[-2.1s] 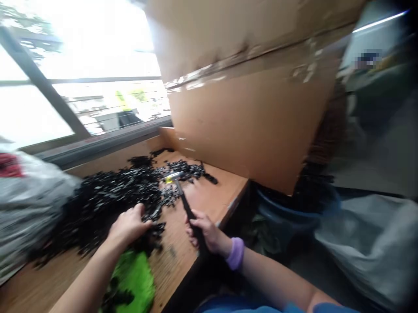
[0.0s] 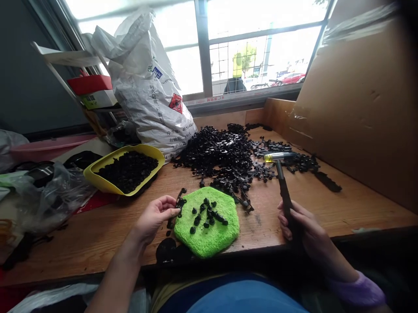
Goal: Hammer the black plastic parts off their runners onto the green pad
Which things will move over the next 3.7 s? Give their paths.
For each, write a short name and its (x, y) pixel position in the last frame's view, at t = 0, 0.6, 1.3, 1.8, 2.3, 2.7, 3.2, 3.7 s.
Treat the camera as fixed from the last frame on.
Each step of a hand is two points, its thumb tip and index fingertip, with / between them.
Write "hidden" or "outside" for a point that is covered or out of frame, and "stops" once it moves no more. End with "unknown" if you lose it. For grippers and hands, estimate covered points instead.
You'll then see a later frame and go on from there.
small hammer with yellow tip and black handle: (285, 193) (284, 193) (234, 220) (225, 234) (227, 228) (240, 210) (237, 213) (235, 214)
black plastic runner with parts: (177, 210) (183, 224) (183, 226) (183, 229) (182, 227) (183, 216) (185, 213) (185, 213)
left hand: (180, 211)/(178, 205) (186, 222)/(182, 217) (188, 221)/(181, 220) (189, 222)/(180, 219) (188, 222)/(180, 220) (186, 214)/(183, 207) (189, 212)/(187, 206) (189, 213)/(187, 206)
right hand: (290, 209)/(283, 208) (288, 208)/(281, 208) (259, 241)/(255, 245) (253, 245)/(255, 254) (252, 240)/(256, 251) (260, 226)/(259, 238) (258, 228)/(260, 241) (255, 228)/(256, 237)

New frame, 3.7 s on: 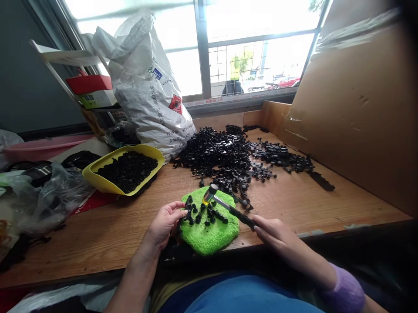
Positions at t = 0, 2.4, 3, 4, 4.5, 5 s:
small hammer with yellow tip and black handle: (235, 212) (262, 192) (265, 193) (268, 193) (269, 194) (279, 190)
left hand: (191, 211)/(188, 205) (140, 282)/(140, 278) (198, 206)/(197, 210) (198, 222)/(206, 217) (202, 229)/(203, 230) (218, 195)/(221, 193)
right hand: (255, 225)/(255, 234) (273, 209)/(266, 213) (275, 208)/(267, 211) (277, 209)/(267, 212) (277, 208)/(267, 209) (285, 204)/(276, 207)

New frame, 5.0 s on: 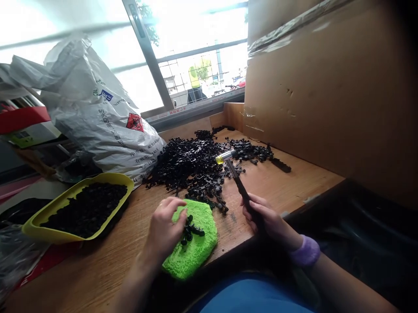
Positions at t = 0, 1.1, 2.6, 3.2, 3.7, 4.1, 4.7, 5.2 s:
small hammer with yellow tip and black handle: (242, 189) (239, 186) (235, 192) (202, 229) (201, 240) (211, 220) (211, 223) (209, 218)
black plastic runner with parts: hidden (156, 177) (158, 249) (159, 250) (158, 252) (162, 249) (167, 246) (168, 247)
left hand: (186, 211)/(189, 207) (162, 177)/(162, 177) (158, 238)/(154, 239) (159, 239)/(151, 245) (160, 238)/(150, 246) (163, 242)/(162, 242) (169, 240)/(165, 240) (170, 239)/(165, 240)
right hand: (249, 201)/(243, 205) (248, 200)/(243, 203) (243, 204)/(239, 206) (226, 241)/(225, 248) (224, 245)/(229, 253) (229, 234)/(228, 241) (230, 234)/(225, 240) (229, 232)/(228, 240)

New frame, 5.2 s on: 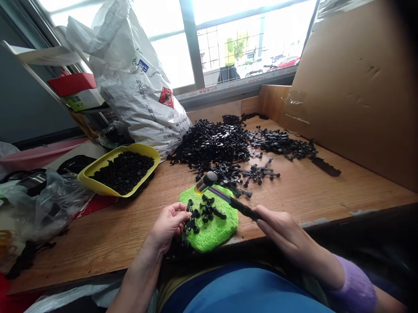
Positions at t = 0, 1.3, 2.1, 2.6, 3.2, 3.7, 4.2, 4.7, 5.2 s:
small hammer with yellow tip and black handle: (236, 203) (225, 207) (274, 187) (280, 185) (304, 182) (309, 179) (307, 181) (296, 181) (293, 180)
black plastic runner with parts: hidden hidden hidden hidden hidden (263, 165) (180, 177) (179, 205) (196, 198)
right hand: (258, 221)/(255, 229) (252, 216)/(256, 226) (286, 200)/(283, 214) (287, 198)/(282, 205) (302, 195)/(297, 198) (308, 195)/(300, 198) (305, 198)/(299, 199) (295, 199)/(291, 200) (294, 200)/(288, 200)

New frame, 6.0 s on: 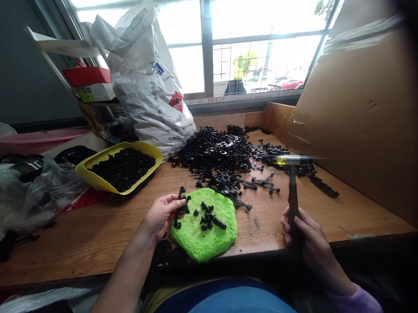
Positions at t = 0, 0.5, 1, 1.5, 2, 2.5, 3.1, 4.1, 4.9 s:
small hammer with yellow tip and black handle: (293, 197) (293, 199) (252, 206) (225, 217) (245, 205) (247, 206) (232, 209) (278, 195) (313, 199)
black plastic runner with parts: (182, 207) (189, 207) (188, 208) (186, 209) (186, 207) (192, 205) (192, 205) hidden hidden
left hand: (187, 202)/(186, 200) (194, 201)/(190, 198) (195, 200)/(186, 200) (195, 199)/(185, 200) (193, 200)/(189, 198) (199, 199)/(197, 197) (199, 198)/(196, 197) unknown
right hand: (294, 217)/(286, 216) (293, 216)/(287, 215) (269, 228)/(263, 231) (251, 228)/(250, 236) (260, 222)/(253, 228) (265, 220)/(249, 215) (255, 218)/(255, 226) (289, 209)/(285, 220) (315, 206)/(304, 211)

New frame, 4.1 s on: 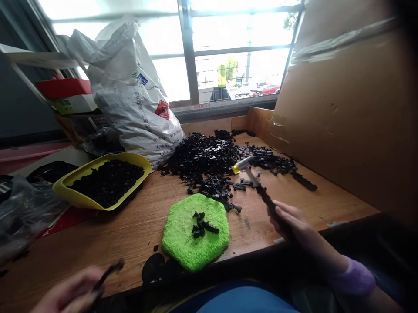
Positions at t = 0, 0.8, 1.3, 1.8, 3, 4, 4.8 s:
small hammer with yellow tip and black handle: (264, 195) (294, 195) (298, 192) (297, 195) (283, 195) stops
black plastic runner with parts: hidden hidden (245, 180) (218, 162) (138, 234) (138, 234) (141, 233)
right hand: (274, 207)/(272, 218) (296, 202)/(288, 208) (301, 201)/(293, 206) (298, 204)/(292, 207) (285, 209)/(282, 209) stops

